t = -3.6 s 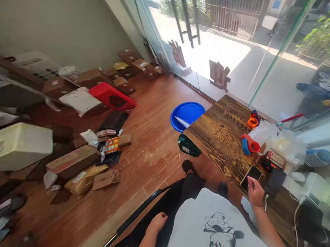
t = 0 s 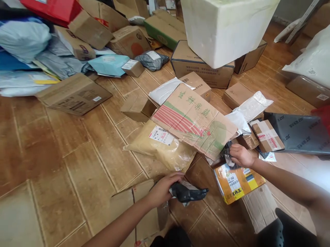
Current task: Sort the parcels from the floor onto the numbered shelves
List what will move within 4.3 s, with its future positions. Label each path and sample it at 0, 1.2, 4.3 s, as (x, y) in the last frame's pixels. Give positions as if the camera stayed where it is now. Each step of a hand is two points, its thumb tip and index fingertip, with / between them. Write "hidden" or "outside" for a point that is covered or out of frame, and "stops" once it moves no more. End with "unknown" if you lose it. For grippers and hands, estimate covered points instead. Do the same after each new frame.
dark plastic mailer bundle: (188, 193) (215, 194) (194, 169)
white and black plastic mailer: (235, 134) (242, 161) hidden
long white plastic mailer: (253, 107) (253, 107) (227, 98)
left hand: (176, 193)/(185, 187) (215, 183)/(231, 174) (225, 177)/(211, 173)
right hand: (228, 155)/(232, 160) (245, 189)/(258, 189) (239, 126)/(234, 125)

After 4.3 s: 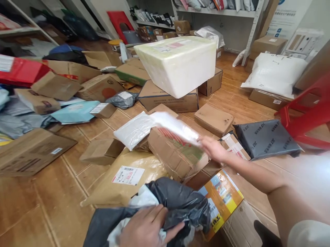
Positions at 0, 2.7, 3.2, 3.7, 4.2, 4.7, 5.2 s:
dark plastic mailer bundle: (155, 213) hidden hidden hidden outside outside hidden
small cardboard box with white and red tape: (235, 147) (218, 170) (213, 191) (213, 191) (213, 191) (213, 191) hidden
small black parcel with white label: hidden (234, 148) (223, 155) (211, 163) outside hidden hidden
right hand: (200, 149)/(195, 149) (238, 177)/(228, 166) unknown

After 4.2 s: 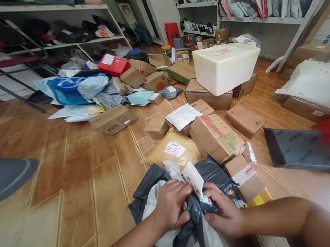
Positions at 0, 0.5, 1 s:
left hand: (192, 200)/(188, 199) (193, 176)/(178, 189) unknown
right hand: (206, 218)/(198, 201) (197, 231)/(186, 202) (175, 140)/(175, 138)

